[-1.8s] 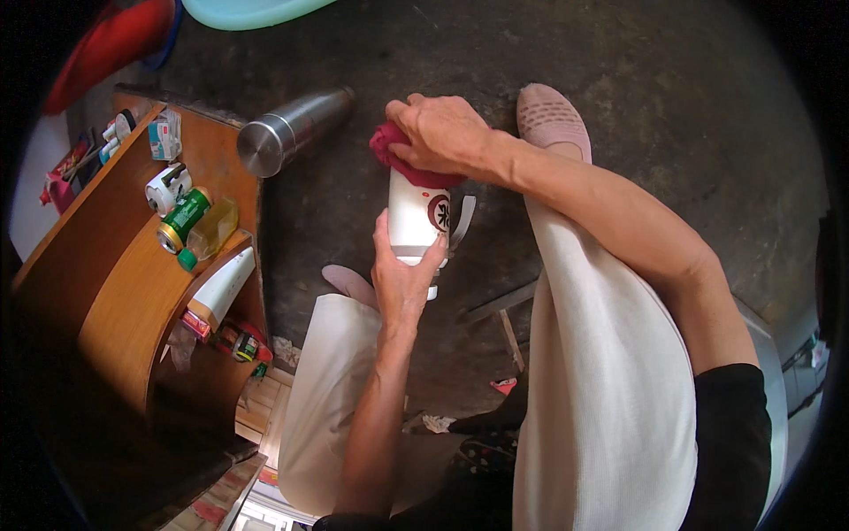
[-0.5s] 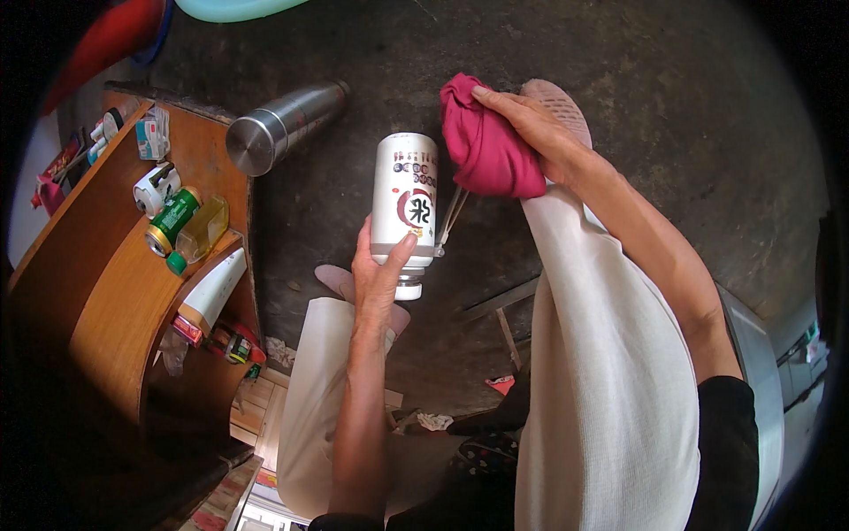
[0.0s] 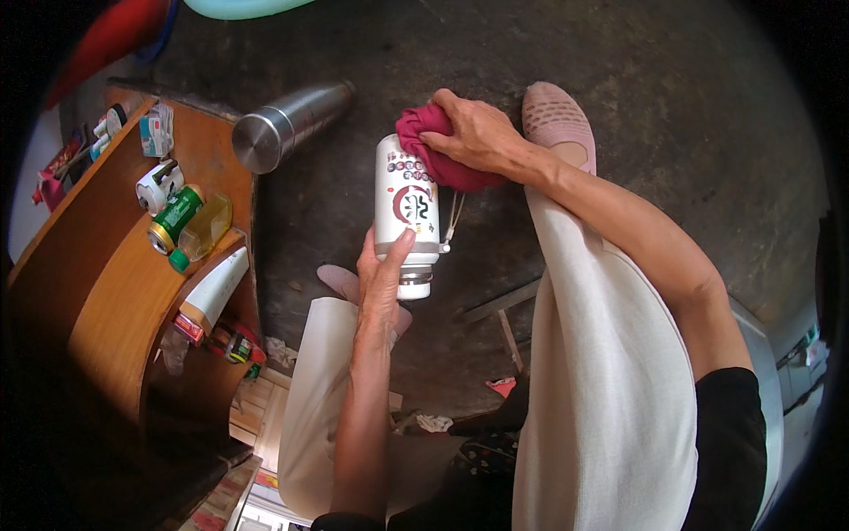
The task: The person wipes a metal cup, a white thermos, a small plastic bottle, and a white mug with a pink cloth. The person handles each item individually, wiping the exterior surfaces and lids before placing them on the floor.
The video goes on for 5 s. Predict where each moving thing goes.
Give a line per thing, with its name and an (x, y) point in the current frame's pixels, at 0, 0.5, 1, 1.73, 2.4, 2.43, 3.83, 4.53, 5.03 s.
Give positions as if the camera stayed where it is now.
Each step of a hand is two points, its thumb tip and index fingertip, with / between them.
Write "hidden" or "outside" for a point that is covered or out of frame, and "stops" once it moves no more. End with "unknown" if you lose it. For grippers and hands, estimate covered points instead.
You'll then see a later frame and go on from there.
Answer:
pink cloth: (440, 151) (454, 178) (437, 138) (412, 159) (407, 131) (409, 128) (423, 137) (392, 162) (401, 150)
left hand: (408, 230)/(397, 218) (394, 228)/(396, 221) (372, 225)/(398, 222) (357, 227)/(393, 219) (356, 219)/(399, 213) (357, 217)/(401, 212) (358, 229)/(419, 216) (404, 234)/(407, 227) (420, 232)/(406, 221)
right hand: (422, 135)/(438, 107) (429, 155)/(434, 125) (425, 148)/(432, 89) (409, 174)/(396, 131) (405, 148)/(401, 114) (407, 144)/(404, 110) (416, 135)/(435, 111) (403, 173)/(396, 143) (415, 162)/(404, 130)

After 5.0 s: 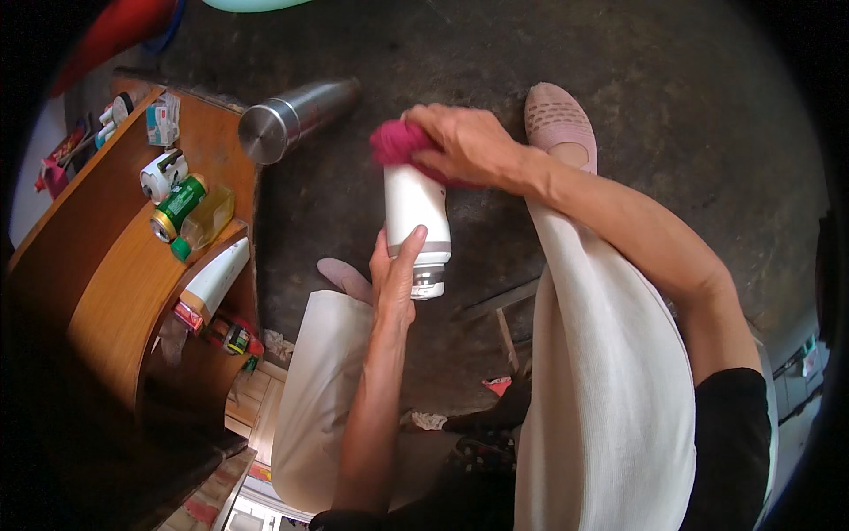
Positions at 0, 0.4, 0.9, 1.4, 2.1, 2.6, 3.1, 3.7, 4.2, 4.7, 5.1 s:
pink cloth: (405, 146) (398, 179) (398, 144) (406, 134) (456, 137) (414, 192) (400, 211) (455, 129) (440, 154) (466, 169) (476, 175)
white thermos: (417, 216) (414, 223) (421, 214) (425, 210) (421, 210) (418, 224) (411, 152) (416, 211) (417, 214) (412, 217) (402, 222)
left hand: (421, 228)/(408, 217) (424, 231)/(401, 215) (440, 233)/(403, 214) (443, 232)/(402, 214) (447, 244)/(386, 209) (445, 250)/(402, 216) (439, 245)/(404, 214) (433, 255)/(388, 217) (433, 243)/(397, 213) (428, 260)/(377, 214) (405, 280)/(357, 225)
right hand: (418, 159)/(409, 127) (417, 182)/(404, 150) (410, 158)/(405, 132) (412, 143)/(409, 114) (443, 128)/(453, 100) (435, 207)/(402, 167) (421, 217)/(390, 178) (441, 114)/(456, 95) (425, 147)/(430, 113) (440, 154)/(450, 130) (447, 139)/(437, 149)

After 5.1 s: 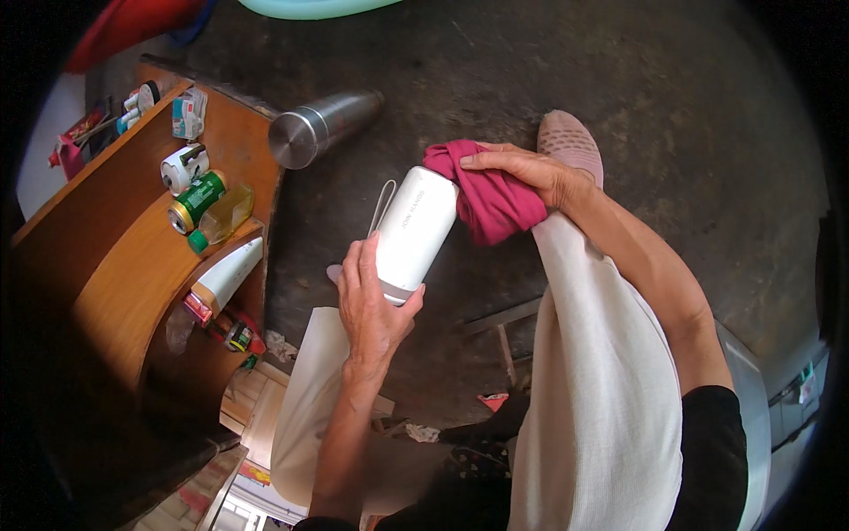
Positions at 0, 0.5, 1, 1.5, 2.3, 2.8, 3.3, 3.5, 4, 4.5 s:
pink cloth: (488, 194) (479, 206) (465, 213) (492, 159) (496, 155) (508, 148) (512, 149) (513, 148) (526, 133) (503, 106)
white thermos: (415, 234) (402, 256) (355, 312) (341, 245) (263, 189) (274, 205) stops
small plastic bottle with green cap: (223, 216) (223, 216) (223, 216) (223, 216) (223, 216) (223, 216) (223, 216) (223, 212) (207, 232) (234, 331)
left hand: (413, 289)/(373, 233) (410, 316)/(355, 251) (381, 314)/(392, 297) (387, 222)/(402, 233) (357, 126)/(428, 155) (253, 202)/(249, 232) (231, 193)/(237, 218) (228, 192)/(237, 203) (216, 233)/(227, 206) (269, 341)/(265, 245)
right hand: (464, 158)/(452, 166) (439, 180)/(431, 178) (441, 202)/(426, 180) (492, 108)/(472, 126) (499, 107)/(476, 119) (514, 96)/(492, 109) (521, 98)/(501, 109) (522, 98)/(501, 108) (548, 83)/(512, 87) (542, 50)/(486, 53)

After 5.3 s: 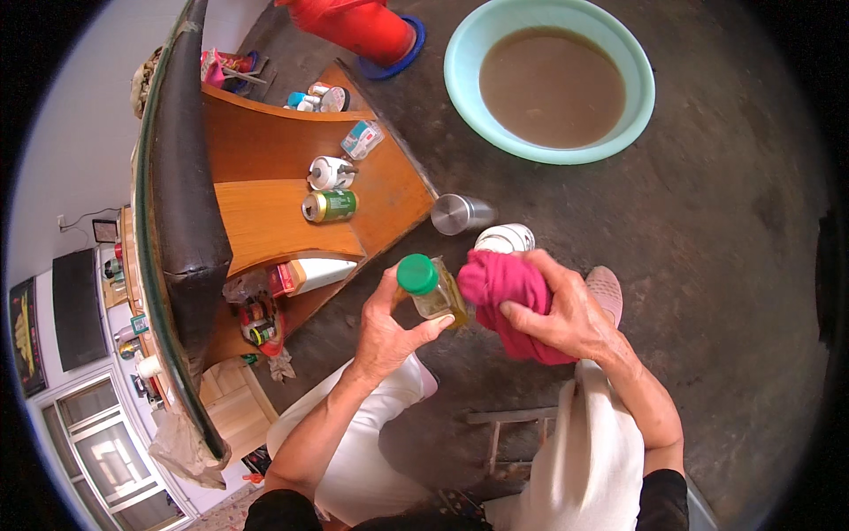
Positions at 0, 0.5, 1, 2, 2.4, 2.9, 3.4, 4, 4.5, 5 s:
pink cloth: (507, 295) (476, 295) (520, 261) (520, 270) (520, 273) (522, 273) (549, 262) (490, 267) (463, 332) (533, 266)
small plastic bottle with green cap: (432, 291) (438, 324) (458, 314) (464, 301) (470, 308) (473, 308) (484, 310) (447, 299) (463, 264) (443, 254)
left hand: (449, 322)/(423, 263) (450, 334)/(435, 284) (457, 337)/(448, 287) (461, 327)/(446, 281) (470, 331)/(455, 284) (479, 333)/(457, 283) (459, 314)/(467, 311) (458, 308)/(443, 278) (446, 302)/(432, 268) (427, 281)/(432, 261)
right hand: (508, 306)/(511, 262) (481, 323)/(482, 258) (519, 272)/(535, 230) unknown

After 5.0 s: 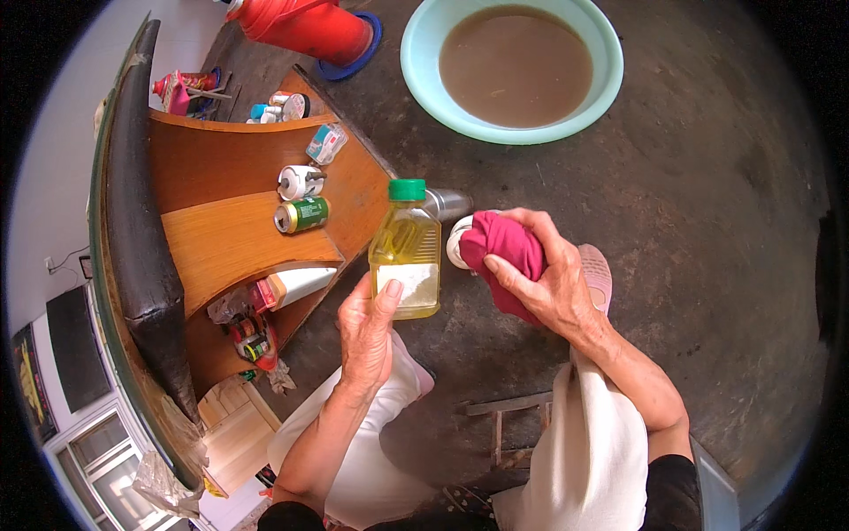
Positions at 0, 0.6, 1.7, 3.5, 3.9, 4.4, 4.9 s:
pink cloth: (504, 255) (489, 295) (643, 221) (647, 222) (641, 222) (632, 222) (630, 224)
small plastic bottle with green cap: (406, 255) (408, 262) (546, 266) (540, 204) stops
green drink can: (301, 215) (301, 215) (301, 215) (304, 213) (313, 226) (331, 224) (390, 269)
left hand: (395, 284)/(400, 261) (381, 281)/(408, 266) (548, 290)/(542, 262) (306, 229)/(278, 206) (318, 243)/(290, 221) (346, 238)/(310, 215) (400, 278)/(367, 258)
right hand: (489, 264)/(506, 219) (478, 279)/(479, 253) (689, 192)/(666, 172) (688, 198)/(670, 177) unknown

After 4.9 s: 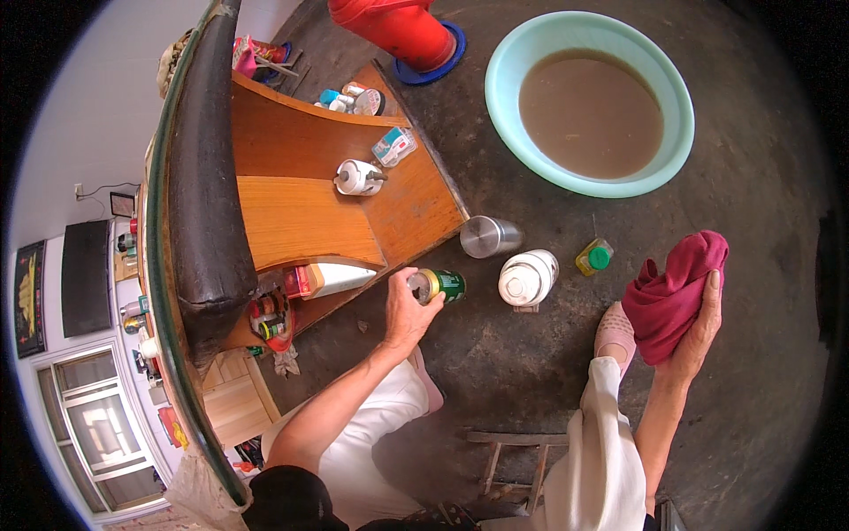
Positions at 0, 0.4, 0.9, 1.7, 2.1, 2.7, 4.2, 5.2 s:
pink cloth: (673, 295) (670, 294) (661, 291) (650, 292) (646, 291) (593, 282) (496, 344) (523, 307)
white lidded mug with spout: (358, 178) (358, 178) (358, 178) (357, 179) (361, 183) (448, 239) (405, 271) (465, 315)
left hand: (441, 295)/(413, 269) (455, 300)/(428, 280) (399, 240)/(386, 233) (361, 162)/(342, 185) (349, 179)/(346, 183) (425, 253)/(405, 207) (347, 277)/(371, 245) (479, 347)/(444, 269)
right hand: (718, 277)/(703, 252) (710, 276)/(699, 251) (704, 272)/(690, 249) (686, 268)/(676, 249) (685, 268)/(673, 248) (612, 270)/(617, 227) (496, 354)/(497, 307) (506, 316)/(533, 248)

